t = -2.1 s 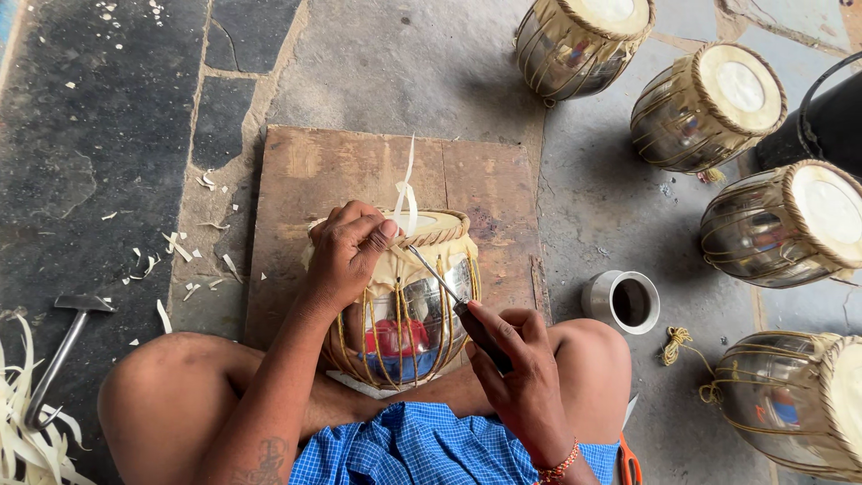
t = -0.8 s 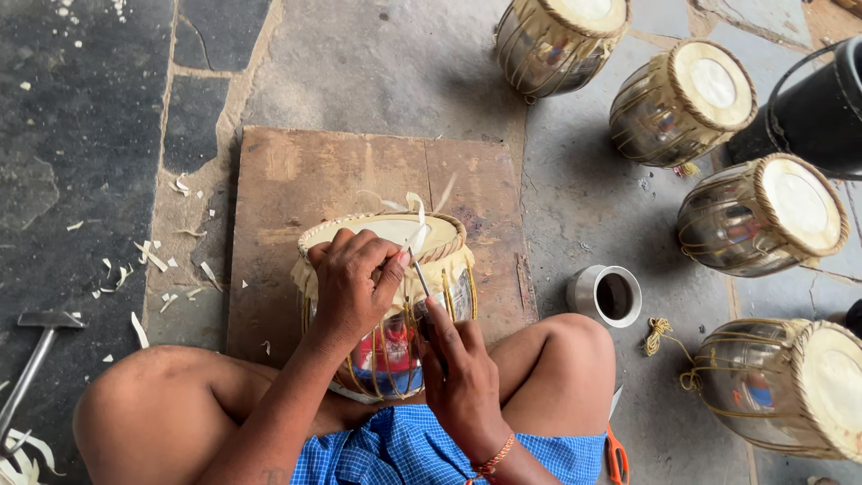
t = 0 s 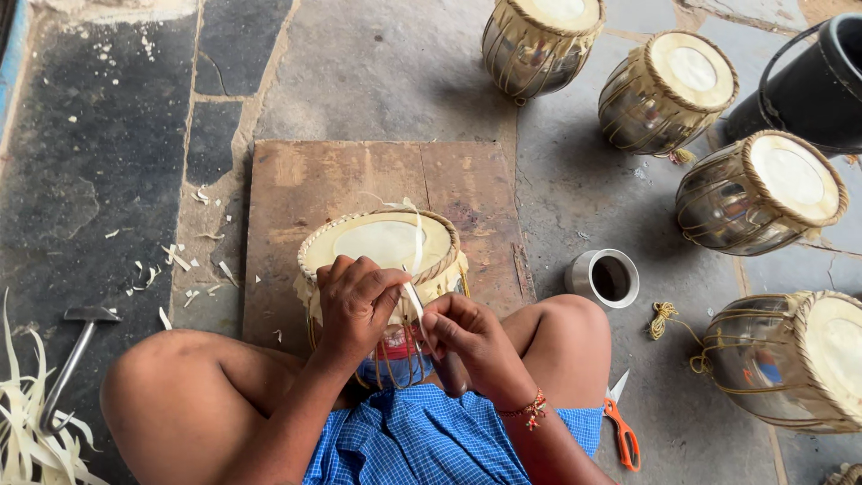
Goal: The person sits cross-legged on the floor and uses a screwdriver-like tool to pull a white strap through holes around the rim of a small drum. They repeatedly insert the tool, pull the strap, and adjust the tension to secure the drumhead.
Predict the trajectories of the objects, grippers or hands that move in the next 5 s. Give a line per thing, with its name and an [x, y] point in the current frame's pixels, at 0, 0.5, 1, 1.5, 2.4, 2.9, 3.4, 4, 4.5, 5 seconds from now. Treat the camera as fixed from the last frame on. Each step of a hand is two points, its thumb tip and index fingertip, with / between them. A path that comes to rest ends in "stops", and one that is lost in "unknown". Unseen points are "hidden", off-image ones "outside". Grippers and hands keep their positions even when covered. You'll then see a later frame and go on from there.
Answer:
small metal drum with cream head: [382, 286] [374, 282] [372, 279] [374, 280] [378, 303] [384, 293] [371, 276] [377, 283] [379, 292] [375, 297]
wooden-handled awl: [444, 357] [435, 348] [435, 348] [435, 348] [443, 400] [417, 402] [417, 402] [417, 402] [414, 402] [474, 349]
white lacing strap: [418, 249] [418, 242] [419, 235] [422, 239] [409, 238] [421, 241] [418, 241] [423, 252] [408, 232] [394, 222]
left hand: [405, 283]/[407, 276] [399, 275]/[389, 273] [407, 280]/[394, 275] [406, 273]/[392, 276] [401, 274]/[393, 271] [397, 291]/[386, 263] [399, 293]/[401, 271] [401, 295]/[401, 269] [412, 267]/[404, 266] [397, 250]/[383, 250]
right hand: [429, 316]/[422, 323] [430, 290]/[414, 272] [427, 284]/[411, 257] [438, 288]/[429, 268] [455, 421]/[445, 384] [431, 371]/[423, 353] [420, 324]/[435, 323] [439, 386]/[438, 374] [436, 405]/[418, 384] [471, 378]/[468, 344]

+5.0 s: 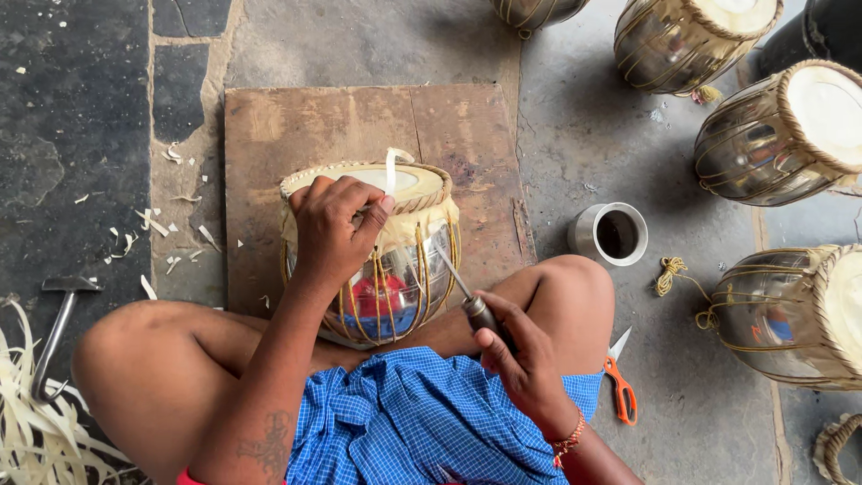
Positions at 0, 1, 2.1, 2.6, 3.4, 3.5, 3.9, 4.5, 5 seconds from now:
small metal drum with cream head: [372, 253] [365, 246] [360, 229] [376, 210] [383, 233] stops
wooden-handled awl: [475, 307] [436, 275] [410, 262] [424, 292] [429, 353] stops
white lacing strap: [391, 172] [384, 175] [365, 169] [405, 183] [463, 338] [469, 352] [485, 377] [398, 292] [393, 272]
left hand: [393, 204]/[379, 203] [415, 230]/[374, 206] [394, 208]/[362, 204] [422, 243]/[396, 227] [418, 300]/[415, 293] [415, 298]/[410, 291] [410, 293]/[397, 280] [418, 324]/[418, 296] [437, 347]/[435, 306]
right hand: [472, 336]/[470, 302] [439, 300]/[444, 256] [437, 275]/[424, 252] [422, 312]/[423, 286] [503, 375]/[483, 347] [528, 401]/[508, 381] [453, 304]/[450, 306] [443, 337]/[437, 328] [435, 343]/[431, 325]

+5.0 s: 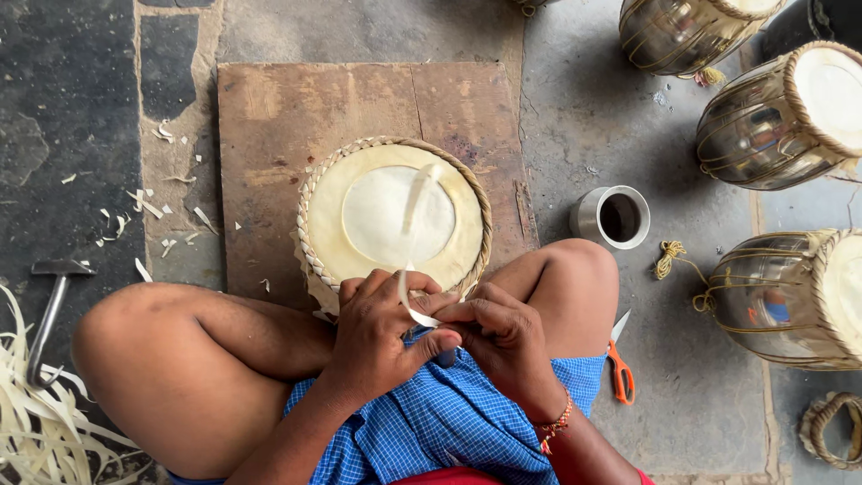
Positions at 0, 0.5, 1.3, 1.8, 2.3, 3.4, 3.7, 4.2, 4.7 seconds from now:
small metal drum with cream head: [395, 226] [391, 226] [402, 223] hidden hidden [399, 224] [398, 224] [396, 215] [392, 200]
wooden-handled awl: [446, 354] [446, 354] [446, 354] [446, 354] [446, 354] [446, 354] [452, 347] [441, 329] [417, 369]
white lacing strap: [407, 263] [389, 259] [394, 240] hidden hidden [384, 247] [379, 247] [399, 215] [389, 26]
left hand: [456, 340]/[451, 297] [441, 315]/[441, 298] [429, 311]/[430, 295] unknown
right hand: [448, 334]/[444, 315] [449, 317]/[454, 283] [445, 310]/[455, 251] unknown

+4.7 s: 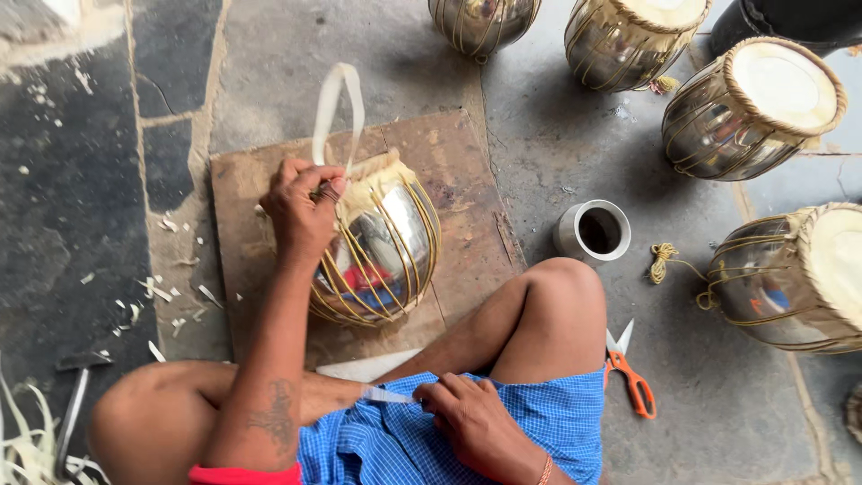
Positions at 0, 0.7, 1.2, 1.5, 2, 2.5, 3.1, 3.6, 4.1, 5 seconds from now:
small metal drum with cream head: [366, 242] [357, 259] [364, 265] [382, 254] [379, 252] [375, 254] [359, 231] [359, 272] [352, 265] [325, 239]
wooden-handled awl: [411, 399] [423, 398] [423, 398] [423, 398] [423, 398] [423, 398] [497, 389] [622, 230] [584, 189] [305, 211]
white lacing strap: [337, 94] [396, 165] [448, 350] [447, 345] [509, 433] [444, 319] [480, 366] stops
left hand: [351, 184]/[344, 176] [387, 273]/[387, 255] [388, 269]/[386, 258] [414, 289]/[404, 274] [415, 287]/[412, 270] [410, 277]/[403, 260] [394, 287]/[385, 272] [378, 365]/[371, 342] [357, 320]/[351, 304] [330, 285]/[332, 267]
right hand: [439, 408]/[421, 382] [394, 282]/[402, 276] [502, 463]/[503, 453] [434, 306]/[445, 302] [438, 305]/[447, 295] [448, 325]/[451, 308] [547, 388]/[528, 362] [617, 236]/[629, 217] [599, 168]/[642, 128] [333, 172]/[332, 150]

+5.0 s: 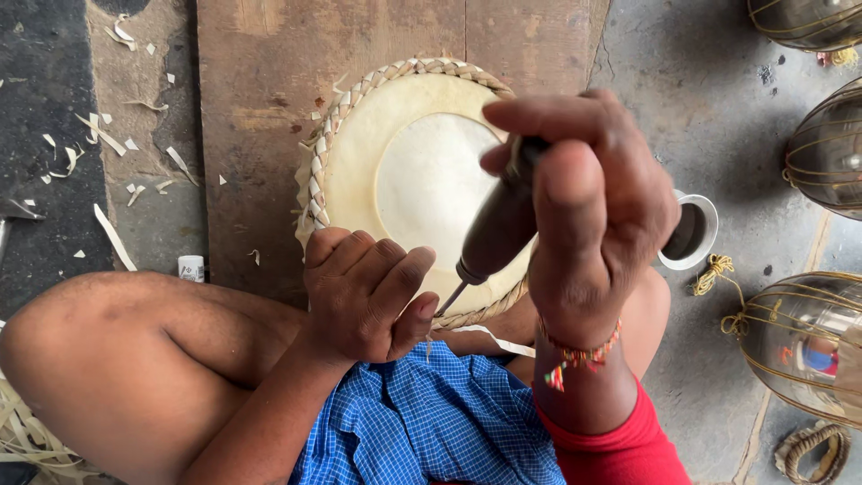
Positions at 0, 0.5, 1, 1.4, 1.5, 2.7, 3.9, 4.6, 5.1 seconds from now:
small metal drum with cream head: [418, 193] [407, 184] [429, 223] [432, 258] [432, 258] [435, 250] stops
wooden-handled awl: [496, 229] [462, 213] [485, 340] [457, 335] [457, 335] [457, 335] [457, 335] [458, 333] [457, 341]
white lacing strap: [501, 342] [501, 342] [501, 342] [501, 342] [558, 362] [540, 348] [546, 350] [569, 353] [577, 355]
left hand: [433, 290]/[429, 249] [431, 249]/[427, 229] [418, 287]/[416, 265] [421, 359]/[414, 329] [416, 378]/[412, 340] [409, 351]/[404, 359] [415, 374]/[400, 370] [401, 362]/[389, 360] [401, 359]/[389, 354]
right hand: [566, 163]/[562, 103] [470, 79]/[436, 112] [554, 230]/[508, 268] [462, 401]/[468, 391] [437, 404]/[443, 386] [418, 396]/[418, 390] [424, 388]/[421, 372] [467, 304]/[459, 257] [496, 288]/[451, 271]

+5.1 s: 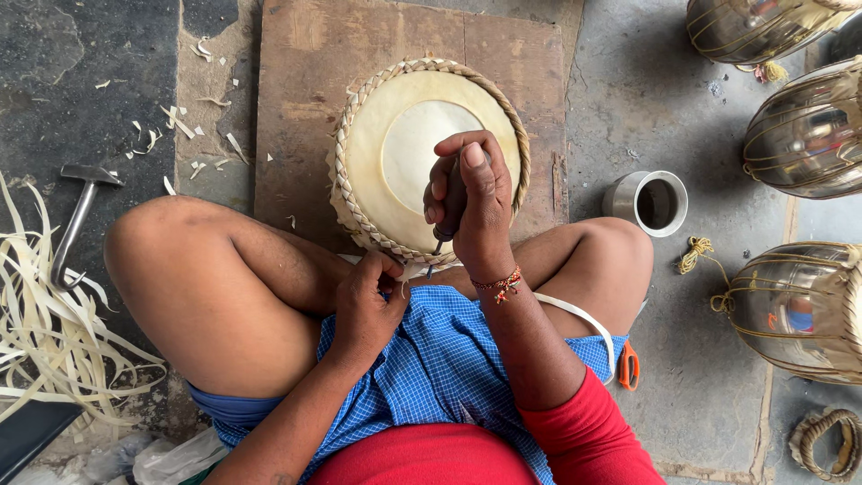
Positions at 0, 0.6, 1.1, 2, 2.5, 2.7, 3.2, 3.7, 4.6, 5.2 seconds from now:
small metal drum with cream head: [427, 162] [427, 162] [427, 162] [427, 162] [427, 162] [427, 162] [427, 162] [427, 162] [438, 140] [414, 126]
wooden-handled awl: [450, 209] [451, 206] [451, 206] [450, 211] [456, 209] [457, 209] [457, 208] [457, 207] [470, 165] [449, 129]
white lacing strap: [566, 307] [568, 306] [568, 304] [568, 306] [571, 305] [571, 306] [569, 303] [571, 301] [570, 287] [581, 275]
left hand: [406, 282]/[396, 272] [408, 281]/[400, 274] [411, 284]/[402, 268] [423, 279]/[406, 271] [426, 279]/[408, 269] [427, 280]/[408, 268] [426, 279]/[410, 268] [430, 279]/[415, 271] [457, 259]/[458, 241] [456, 233]/[452, 227]
right hand: [476, 146]/[444, 154] [475, 146]/[448, 149] [470, 146]/[448, 148] [469, 149]/[447, 151] [484, 152]/[452, 152] [487, 151]/[454, 152] [484, 151]/[456, 149] [479, 151]/[453, 148] [458, 147]/[461, 117] [477, 17]/[444, 24]

